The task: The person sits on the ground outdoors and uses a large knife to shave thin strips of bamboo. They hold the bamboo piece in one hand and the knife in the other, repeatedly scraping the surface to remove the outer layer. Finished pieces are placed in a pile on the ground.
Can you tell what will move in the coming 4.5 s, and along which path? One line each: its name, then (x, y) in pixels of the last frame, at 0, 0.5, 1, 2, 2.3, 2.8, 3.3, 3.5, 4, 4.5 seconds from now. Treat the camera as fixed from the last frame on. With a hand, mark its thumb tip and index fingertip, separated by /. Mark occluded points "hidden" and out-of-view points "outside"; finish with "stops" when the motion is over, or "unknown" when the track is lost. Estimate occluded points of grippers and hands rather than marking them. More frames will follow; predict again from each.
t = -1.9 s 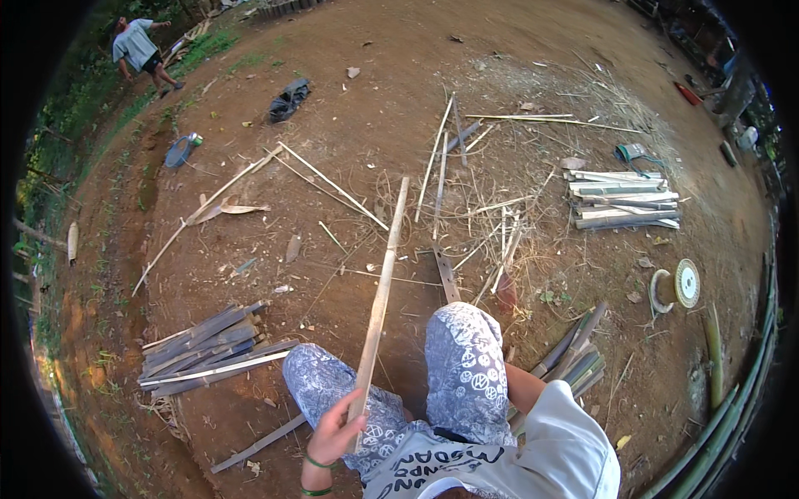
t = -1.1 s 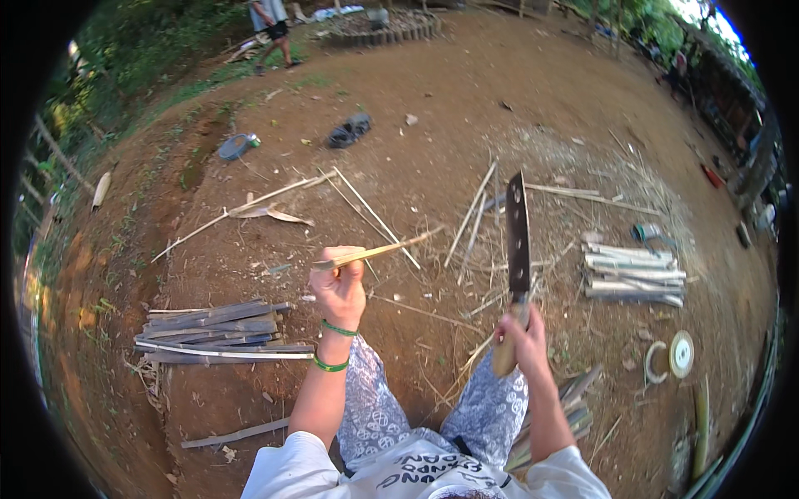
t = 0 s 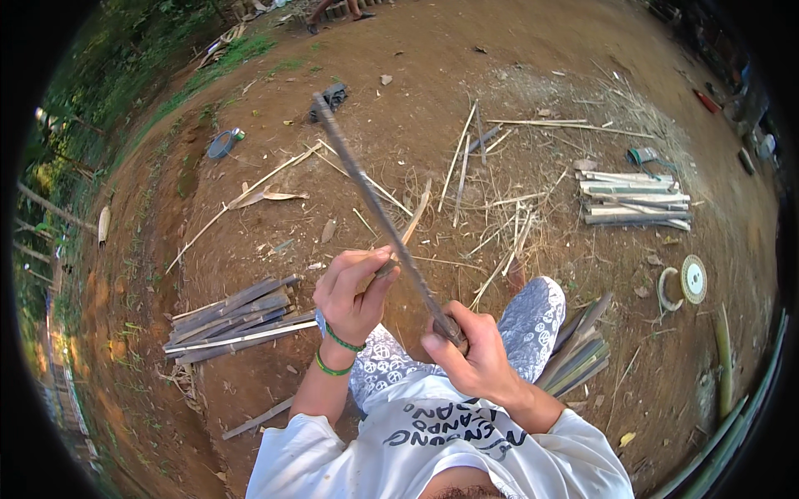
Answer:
long bamboo strip: (411, 228) (390, 245) (378, 252) (375, 230) (377, 228) (356, 233) (363, 249) (361, 250) (355, 254) (366, 247)
large knife with holes in the blade: (397, 243) (370, 270) (390, 250) (378, 272) (423, 230) (395, 261) (335, 293) (333, 298) (335, 298) (371, 276)
left hand: (393, 266)/(379, 255) (360, 286)/(347, 279) (358, 297)/(337, 291) (306, 306)/(292, 303) (284, 289)/(271, 280) (274, 289)/(295, 276) (327, 296)/(291, 253) (335, 296)/(298, 257) (315, 293)/(302, 261) (326, 302)/(324, 286)
right hand: (422, 340)/(433, 332) (405, 336)/(416, 335) (411, 310)/(423, 315) (417, 291)/(421, 288) (428, 259)/(435, 266) (401, 310)/(414, 317) (388, 343)/(394, 335) (389, 342)/(396, 332) (390, 337)/(395, 327) (410, 324)/(416, 317)

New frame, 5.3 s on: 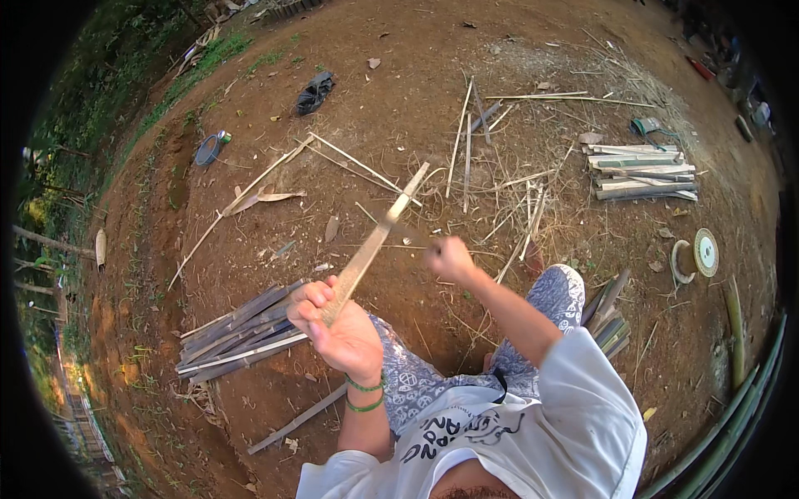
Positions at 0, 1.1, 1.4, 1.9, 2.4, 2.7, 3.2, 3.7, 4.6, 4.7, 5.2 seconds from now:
long bamboo strip: (371, 246) (372, 316) (364, 301) (364, 294) (360, 292) (361, 309) (396, 320) (423, 304) (408, 289) (405, 283) (387, 284)
large knife with holes in the blade: (406, 235) (417, 282) (378, 287) (416, 240) (439, 240) (426, 252) (347, 313) (297, 388) (364, 297) (375, 285) (359, 314)
left hand: (311, 325)/(313, 315) (238, 419)/(265, 415) (238, 401)/(266, 399) (234, 381)/(267, 377) (242, 361)/(273, 361) (279, 379)/(271, 330) (365, 382)/(342, 362) (392, 386)/(369, 369) (358, 404)/(343, 373) (355, 402)/(339, 376) (320, 402)/(317, 380)
right hand: (430, 253)/(432, 254) (439, 306)/(445, 303) (423, 302)/(425, 295) (428, 270)/(433, 270) (453, 275)/(459, 284) (439, 313)/(443, 322) (437, 416)/(443, 400) (440, 402)/(450, 388) (427, 362)/(434, 354) (426, 357)/(435, 350) (423, 331)/(428, 329)

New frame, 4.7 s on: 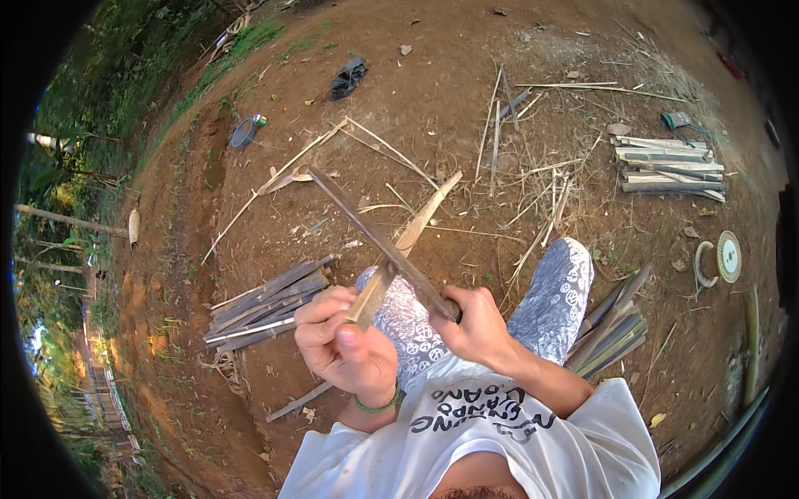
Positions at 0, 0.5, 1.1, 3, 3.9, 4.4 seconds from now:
long bamboo strip: (404, 243) (392, 245) (383, 256) (433, 277) (418, 280) (407, 275)
large knife with holes in the blade: (391, 252) (378, 281) (430, 227) (454, 251) (464, 224) (412, 260)
left hand: (351, 341)/(343, 320) (324, 342)/(325, 324) (315, 340)/(312, 329) (423, 340)/(408, 324) (370, 368)/(349, 342) (368, 376)/(351, 352)
right hand: (432, 322)/(441, 317) (434, 301)/(441, 300) (457, 261)/(463, 258) (501, 309)/(507, 304) (486, 254)/(491, 251) (458, 294)/(463, 288)

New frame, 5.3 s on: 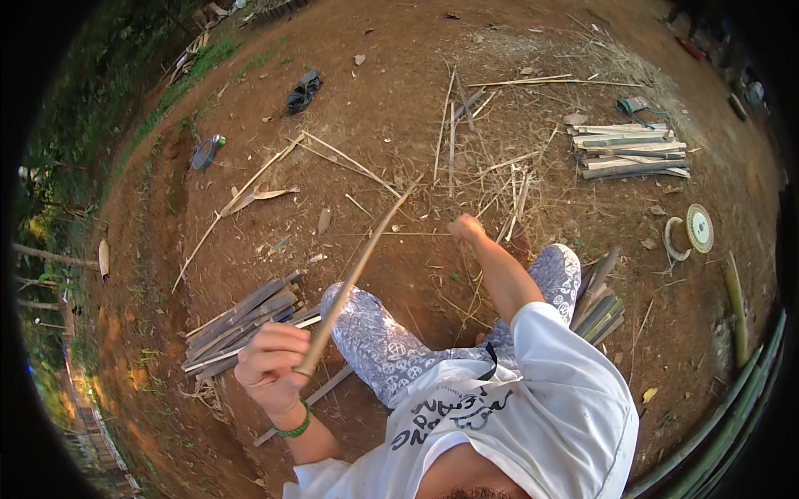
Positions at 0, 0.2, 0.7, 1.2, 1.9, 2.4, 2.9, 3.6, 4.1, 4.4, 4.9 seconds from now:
long bamboo strip: (358, 267) (327, 257) (328, 255) (330, 265) (398, 248) (401, 206) (404, 172) (401, 184) (406, 185) (428, 228) (374, 219)
large knife with holes in the blade: hidden hidden (369, 263) (407, 242) (461, 178) (415, 183) (401, 229) (423, 165) (413, 210) (503, 81) (407, 225)
left hand: (308, 386)/(300, 356) (235, 361)/(244, 331) (256, 332)/(266, 340) (180, 394)/(221, 404) (245, 397)/(261, 376) (378, 276)/(391, 283) (385, 269)/(387, 285) (385, 308)/(389, 323) (386, 331)/(390, 346) (382, 371)/(386, 380) (393, 310)/(393, 304)
right hand: (453, 227)/(458, 229) (441, 243)/(447, 253) (395, 299)/(403, 292) (425, 276)/(437, 279) (423, 214)/(428, 220) (398, 235)/(406, 238) (451, 228)/(455, 222) (467, 193)/(473, 189) (464, 214)/(467, 208) (520, 112)/(534, 111) (460, 251)/(461, 241)

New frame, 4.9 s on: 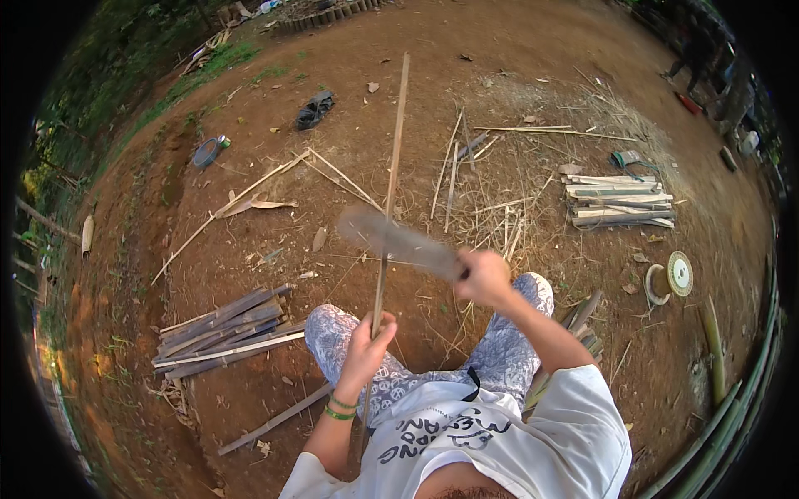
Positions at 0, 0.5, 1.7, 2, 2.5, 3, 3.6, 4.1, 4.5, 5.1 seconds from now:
long bamboo strip: (386, 237) (403, 236) (419, 238) (411, 229) (416, 247) (419, 243) (413, 250) (401, 255) (400, 241) (415, 242)
large knife with holes in the blade: (415, 248) (399, 276) (409, 276) (410, 281) (401, 294) (411, 296) (417, 281) (520, 157) (486, 237) (482, 166)
left hand: (393, 327)/(392, 322) (403, 322)/(400, 319) (402, 349)/(399, 348) (396, 344)/(393, 345) (403, 352)/(403, 353) (400, 358)/(398, 358) (389, 386)/(385, 387) (383, 389)/(389, 402) (374, 352)/(395, 357) (385, 355)/(381, 360)
right hand: (462, 278)/(464, 270) (454, 283)/(453, 275) (472, 287)/(471, 280) (466, 280)/(464, 268) (460, 308)/(460, 298) (468, 296)/(465, 285) (484, 278)/(472, 266) (512, 209)/(515, 209) (494, 274)/(503, 275) (495, 210)/(494, 228)

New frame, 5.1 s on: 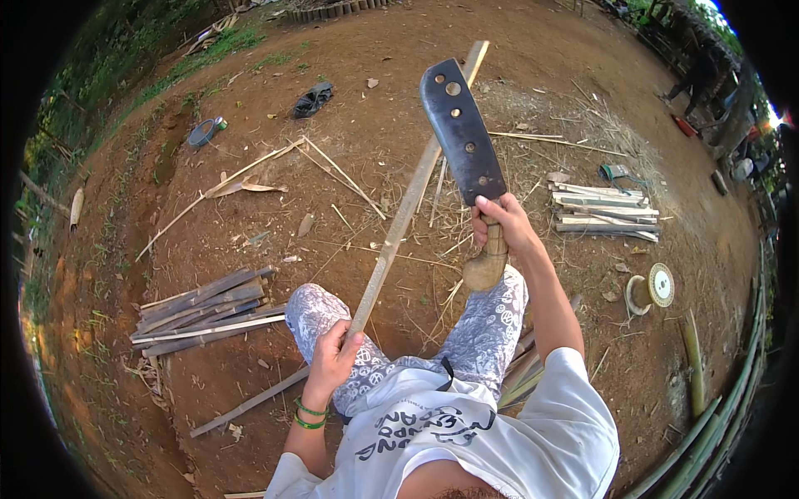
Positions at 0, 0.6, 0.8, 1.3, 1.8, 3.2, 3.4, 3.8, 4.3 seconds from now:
long bamboo strip: (399, 225) (392, 232) (402, 231) (395, 240) (414, 224) (391, 234) (395, 242) (396, 241) (395, 220)
large knife with holes in the blade: (469, 156) (416, 230) (438, 212) (397, 273) (465, 152) (389, 267) (385, 283) (405, 222) (380, 277)
left hand: (363, 332)/(358, 339) (349, 330)/(358, 342) (348, 330)/(363, 344) (354, 320)/(369, 337) (358, 329)/(373, 351) (372, 300)/(391, 311) (371, 292)/(385, 312) (370, 293)/(387, 308) (362, 305)/(377, 319)
right hand: (478, 197)/(477, 215) (447, 263)/(457, 276) (458, 249)/(467, 264) (433, 302)/(444, 306) (475, 200)/(482, 218) (438, 288)/(438, 271) (429, 299)/(430, 285) (439, 250)/(443, 244) (432, 251)/(440, 261)

